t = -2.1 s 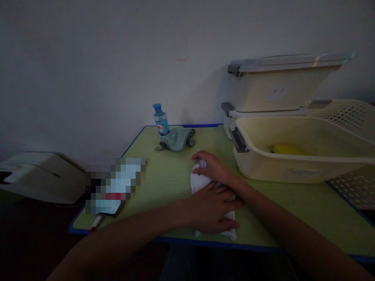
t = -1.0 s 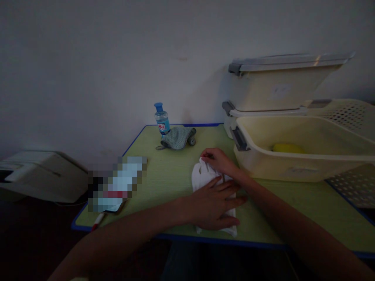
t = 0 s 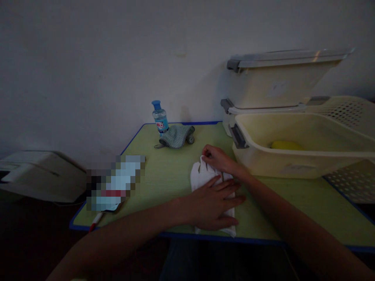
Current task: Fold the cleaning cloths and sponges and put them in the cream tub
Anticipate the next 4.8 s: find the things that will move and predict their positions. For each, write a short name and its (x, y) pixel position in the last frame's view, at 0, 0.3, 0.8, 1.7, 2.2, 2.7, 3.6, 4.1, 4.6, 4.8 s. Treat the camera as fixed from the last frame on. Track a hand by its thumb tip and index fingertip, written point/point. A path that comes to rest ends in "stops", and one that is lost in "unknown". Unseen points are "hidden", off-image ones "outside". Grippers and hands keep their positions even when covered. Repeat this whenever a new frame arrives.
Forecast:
white fabric glove: (212, 195) (213, 196) (212, 195) (213, 195) (214, 194) (213, 194) (211, 191) (210, 191) (205, 183) (201, 179)
left hand: (239, 225)/(245, 199) (240, 225)/(245, 199) (236, 209)/(237, 190) (221, 190)/(213, 167) stops
right hand: (203, 156)/(203, 156) (203, 155)/(203, 156) (207, 152)/(205, 154) (207, 157)/(207, 159) (211, 157)/(207, 158) (211, 154)/(206, 155) (214, 158)/(209, 160) (215, 154)/(212, 156) (215, 152)/(208, 155) (216, 154)/(206, 153)

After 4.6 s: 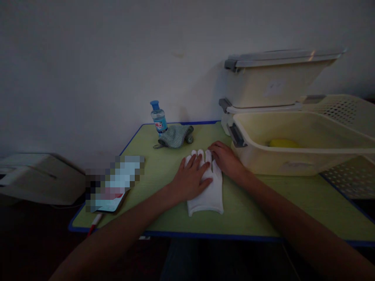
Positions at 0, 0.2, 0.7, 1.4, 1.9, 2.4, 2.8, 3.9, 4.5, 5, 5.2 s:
white fabric glove: (204, 183) (201, 179) (200, 179) (201, 179) (200, 178) (200, 178) (205, 185) (206, 187) (207, 187) (209, 193) (205, 185)
left hand: (211, 179)/(209, 164) (206, 173)/(203, 160) (208, 173)/(204, 157) (210, 176)/(205, 157) (212, 175)/(212, 164) (218, 189)/(215, 166) (223, 205)/(224, 180) (223, 211)/(224, 188) (224, 212)/(227, 186) (229, 220)/(238, 195) (222, 207)/(230, 187)
right hand: (214, 152)/(207, 154) (214, 153)/(205, 152) (210, 155)/(207, 156) (211, 156)/(206, 156) (210, 154)/(206, 157) (210, 154)/(207, 157) (202, 161)/(193, 162) (191, 177)/(182, 174) (190, 174)/(183, 175) (194, 170)/(188, 167) (198, 158)/(191, 158)

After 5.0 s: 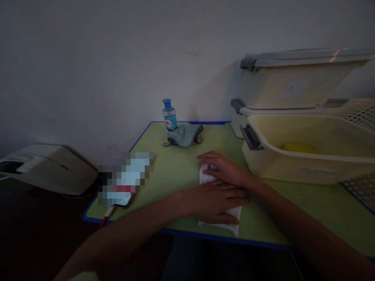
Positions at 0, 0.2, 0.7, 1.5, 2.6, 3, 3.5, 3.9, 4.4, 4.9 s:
white fabric glove: (220, 195) (215, 186) (209, 176) (208, 172) stops
left hand: (242, 224)/(250, 200) (234, 211)/(242, 190) (213, 166)/(211, 161) (217, 191)/(217, 160) (216, 185)/(219, 161) (222, 183)/(218, 159) unknown
right hand: (204, 170)/(198, 167) (208, 159)/(201, 158) (225, 156)/(217, 160) (230, 179)/(220, 180) (221, 163)/(222, 149) (223, 165)/(219, 155) (227, 166)/(222, 167) (228, 170)/(217, 172) (227, 174)/(217, 171) (224, 172)/(217, 172)

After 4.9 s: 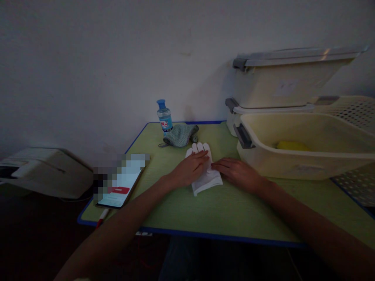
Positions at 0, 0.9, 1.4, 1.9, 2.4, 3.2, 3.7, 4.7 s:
white fabric glove: (203, 169) (206, 174) (205, 164) (204, 161) (204, 160) (205, 160) (206, 158) (208, 172)
left hand: (203, 164)/(210, 158) (202, 162)/(208, 164) (201, 168)/(203, 165) (199, 156)/(199, 152) (194, 154)/(192, 143) (198, 164)/(207, 156) (206, 169)/(210, 156) (208, 191)/(216, 162)
right hand: (219, 171)/(212, 171) (221, 172)/(215, 173) (217, 162)/(219, 168) (217, 159)/(214, 158) (216, 159)/(212, 153) (212, 171)/(206, 157) (217, 162)/(210, 159) (217, 173)/(218, 176)

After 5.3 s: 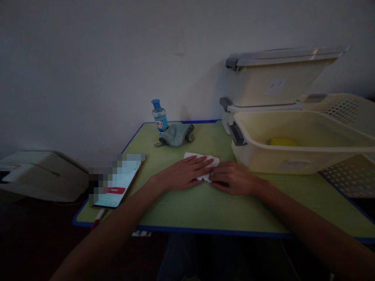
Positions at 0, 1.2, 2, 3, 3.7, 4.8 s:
left hand: (203, 182)/(214, 168) (206, 172)/(215, 161) (209, 193)/(216, 168) (192, 165)/(195, 156) (191, 166)/(192, 165) (188, 164)/(192, 166)
right hand: (211, 182)/(212, 183) (211, 181)/(213, 185) (215, 178)/(216, 182) (209, 180)/(205, 176) stops

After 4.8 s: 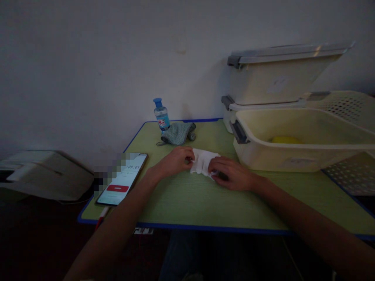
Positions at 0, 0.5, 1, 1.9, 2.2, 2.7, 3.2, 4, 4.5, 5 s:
left hand: (191, 162)/(194, 164) (190, 164)/(194, 166) (192, 161)/(196, 164) (199, 165)/(203, 160) (199, 165)/(203, 160) (198, 165)/(190, 159) (199, 166)/(195, 158) (195, 157)/(192, 143) (200, 159)/(201, 140) (203, 161)/(207, 150)
right hand: (213, 176)/(209, 176) (213, 177)/(203, 173) (213, 178)/(198, 171) (217, 168)/(206, 168) (214, 167)/(204, 168) (213, 170)/(203, 170) (212, 172)/(205, 174) (207, 186)/(198, 177) (203, 194)/(192, 174) (210, 182)/(203, 174)

